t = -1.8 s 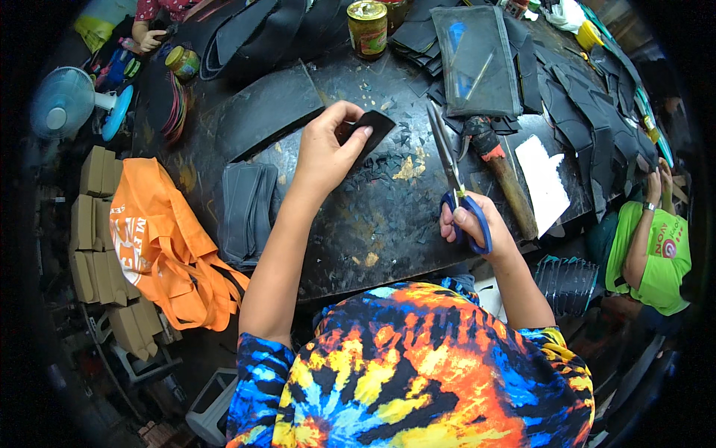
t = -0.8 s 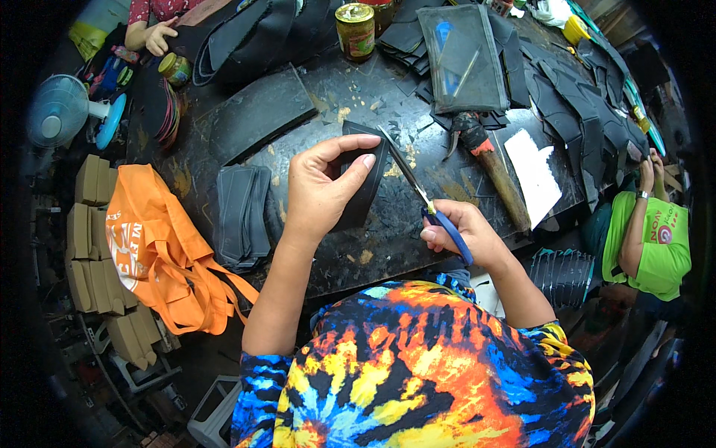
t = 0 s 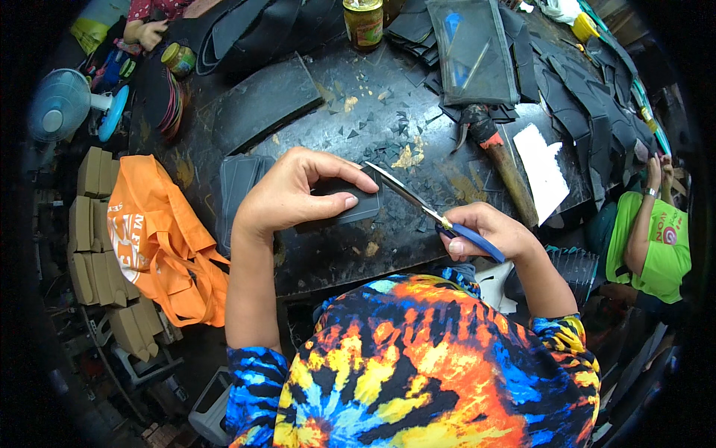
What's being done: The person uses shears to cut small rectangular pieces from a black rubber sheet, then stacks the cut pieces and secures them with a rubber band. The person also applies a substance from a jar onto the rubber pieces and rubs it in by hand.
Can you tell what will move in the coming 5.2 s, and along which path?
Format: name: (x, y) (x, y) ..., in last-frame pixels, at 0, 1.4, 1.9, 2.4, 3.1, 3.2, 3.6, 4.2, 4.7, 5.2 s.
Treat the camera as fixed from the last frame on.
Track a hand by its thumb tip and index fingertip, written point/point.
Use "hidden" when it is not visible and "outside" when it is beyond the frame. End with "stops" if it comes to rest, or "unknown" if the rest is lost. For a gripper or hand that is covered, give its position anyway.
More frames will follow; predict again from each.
blue-handled shears: (436, 217) (458, 129) (418, 179) (430, 197) (428, 201) (428, 200) (442, 216) (442, 227) (438, 217) (490, 30)
small black rubber piece: (341, 205) (385, 191) (359, 164) (350, 185) (351, 190) (352, 190) (339, 205) (337, 225) (256, 200) hidden
left hand: (353, 208)/(369, 188) (371, 204)/(373, 167) (359, 142)/(329, 104) (356, 168)/(362, 138) (359, 175)/(366, 144) (360, 176)/(368, 144) (349, 227)/(364, 195) (347, 245)/(366, 217) (261, 198)/(264, 166) (361, 142)/(345, 104)
right hand: (442, 252)/(452, 248) (427, 176)/(437, 165) (398, 233)/(407, 219) (423, 228)/(431, 230) (418, 234)/(435, 234) (419, 235)/(438, 234) (454, 251)/(457, 248) (451, 260)/(467, 253) (448, 254)/(462, 238) (497, 64)/(512, 61)

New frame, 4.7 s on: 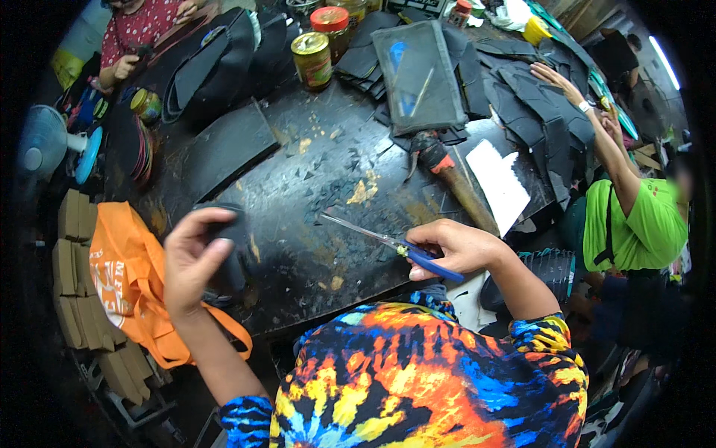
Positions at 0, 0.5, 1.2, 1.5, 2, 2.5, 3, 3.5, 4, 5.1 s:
blue-handled shears: (397, 245) (433, 54) (421, 50) stops
wooden-handled hammer: (453, 179) (453, 179) (453, 179) (453, 179) (453, 179) (474, 179) (483, 168) stops
small black rubber scraps: (336, 183) (336, 183) (364, 196) (354, 225) (354, 225) (387, 239) (401, 234) (379, 243) (410, 253) (409, 253)
left hand: (228, 245)/(228, 214) (318, 181)/(301, 146) (380, 186)/(363, 140) (292, 151)/(273, 119) (332, 180)/(330, 159) (410, 241)/(416, 196) (430, 241)/(428, 187) (354, 258)/(309, 204) (407, 233)/(385, 180) (245, 248)/(199, 218)
right hand: (409, 279)/(424, 261) (441, 88)/(457, 82) (405, 110)/(396, 88) (316, 104)/(296, 94) (434, 180)/(428, 160) (478, 202)/(484, 179) (486, 185)/(493, 161) (409, 187)/(405, 165) (459, 228)/(450, 221) (350, 160)/(330, 154)

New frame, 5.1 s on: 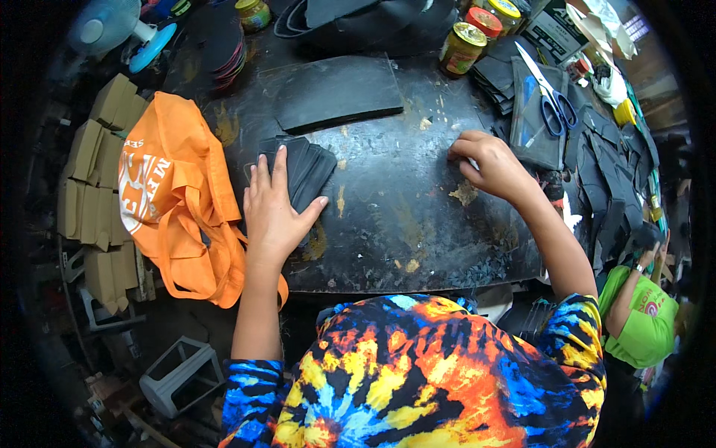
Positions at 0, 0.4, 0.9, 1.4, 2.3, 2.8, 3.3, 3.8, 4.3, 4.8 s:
stack of cut black rubber pieces: (300, 174) (300, 174) (300, 174) (300, 174) (294, 196) (289, 202) (288, 204) (282, 224) stops
few black rubber pieces: hidden hidden hidden hidden hidden hidden (265, 184) (241, 159) (226, 145) (324, 159)
left hand: (318, 197)/(280, 146) (358, 158)/(349, 127) (500, 286)/(513, 255) (468, 281)/(481, 242) (276, 173)/(258, 167) (260, 160)/(253, 161) (279, 181)/(257, 164) (242, 159)/(241, 149) (220, 149)/(221, 125) (280, 146)/(268, 129)
right hand: (457, 156)/(441, 143) (450, 149)/(428, 128) (499, 163)/(487, 145) (442, 123)/(440, 102) (326, 184)/(329, 176) (323, 200)/(314, 180) (320, 207)/(308, 179) (321, 212)/(305, 179) (334, 200)/(328, 184) (346, 176)/(339, 152)

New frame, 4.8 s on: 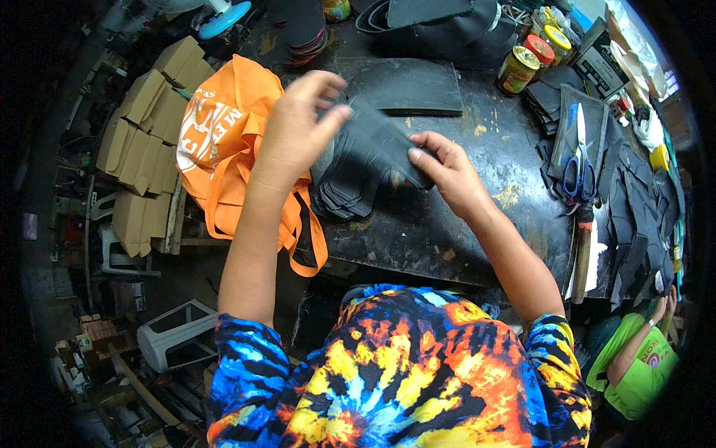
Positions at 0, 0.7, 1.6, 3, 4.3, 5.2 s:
stack of cut black rubber pieces: (349, 179) (375, 162) (497, 143) (485, 162) (484, 153) (478, 146)
few black rubber pieces: (387, 141) (376, 159) hidden hidden hidden hidden
left hand: (352, 120)/(342, 104) (374, 172)/(339, 151) (457, 169)/(468, 152) (470, 171)/(473, 154) (457, 176)/(478, 126) (461, 168)/(470, 121)
right hand: (404, 160)/(400, 140) (374, 183)/(370, 176) (476, 171)/(481, 142) (603, 218)/(606, 215) (515, 133)/(509, 117) (533, 184)/(532, 163)

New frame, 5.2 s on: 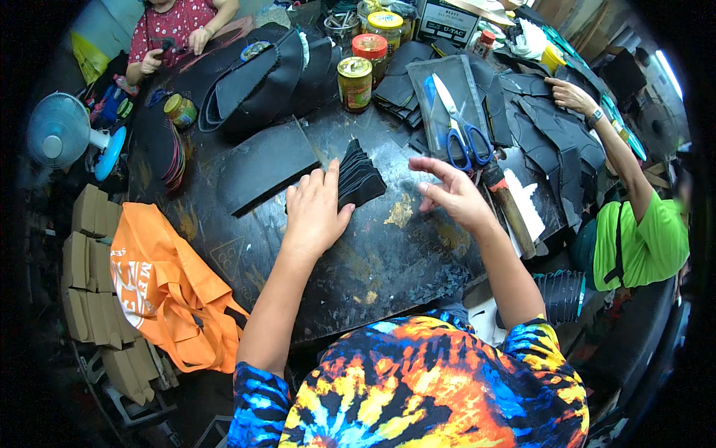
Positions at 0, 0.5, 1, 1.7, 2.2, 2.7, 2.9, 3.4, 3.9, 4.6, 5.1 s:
stack of cut black rubber pieces: (349, 183) (345, 168) (343, 177) (333, 186) (333, 186) (333, 186) (337, 186) (342, 187) (367, 187) (346, 190) (350, 232)
orange rubber band: hidden hidden (452, 217) (490, 188) hidden hidden hidden hidden hidden hidden (357, 202)
left hand: (348, 208)/(333, 161) (347, 197)/(331, 156) (351, 198)/(335, 149) (481, 320)/(508, 284) (389, 287)/(372, 241) (325, 191)/(298, 155) (339, 194)/(304, 156) (346, 199)/(318, 145) (355, 216)/(355, 170) (356, 186)/(349, 181) (366, 222)/(362, 204)
right hand: (420, 184)/(412, 162) (440, 172)/(432, 156) (451, 231)/(445, 228) (499, 202)/(487, 194) (457, 196)/(448, 186) (449, 206)/(442, 194) (410, 200)/(404, 187) (362, 192)/(369, 147) (380, 204)/(381, 142) (427, 152)/(415, 119) (382, 229)/(357, 190)

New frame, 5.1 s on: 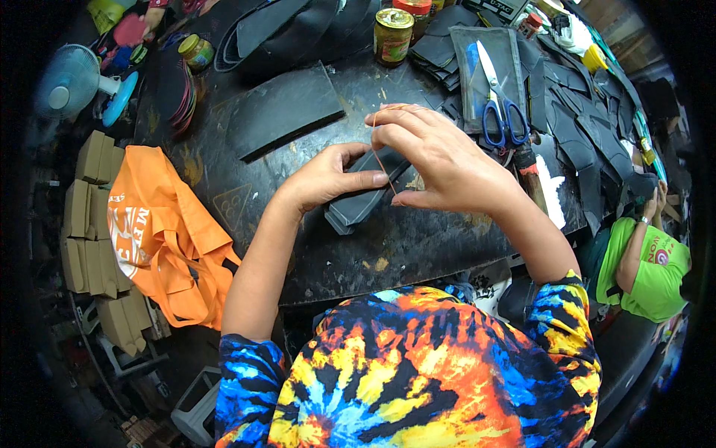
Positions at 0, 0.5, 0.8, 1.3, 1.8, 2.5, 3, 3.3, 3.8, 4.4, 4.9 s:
stack of cut black rubber pieces: (367, 188) (382, 185) (334, 140) (363, 148) (371, 141) (416, 181) (396, 176) (391, 153) (397, 122) (397, 140) (397, 140)
orange rubber band: (380, 157) (385, 208) (391, 146) (370, 148) (404, 162) (410, 181) (389, 180) (403, 149) (403, 120) (402, 137) (402, 137)
left hand: (386, 180)/(384, 160) (371, 206)/(391, 162) (343, 144)/(347, 131) (381, 153)/(349, 127) (393, 163)/(347, 117) (411, 211)/(407, 154) (396, 203)/(390, 154) (374, 175)/(364, 127) (367, 139)/(355, 108) (361, 179)/(374, 154) (373, 163)/(342, 108)
right hand: (403, 190)/(383, 143) (412, 182)/(407, 145) (504, 144)/(486, 149) (474, 174)/(445, 110) (417, 178)/(442, 107) (417, 181)/(419, 166) (410, 193)/(411, 145) (422, 130)/(418, 120) (436, 142)/(440, 111) outside outside

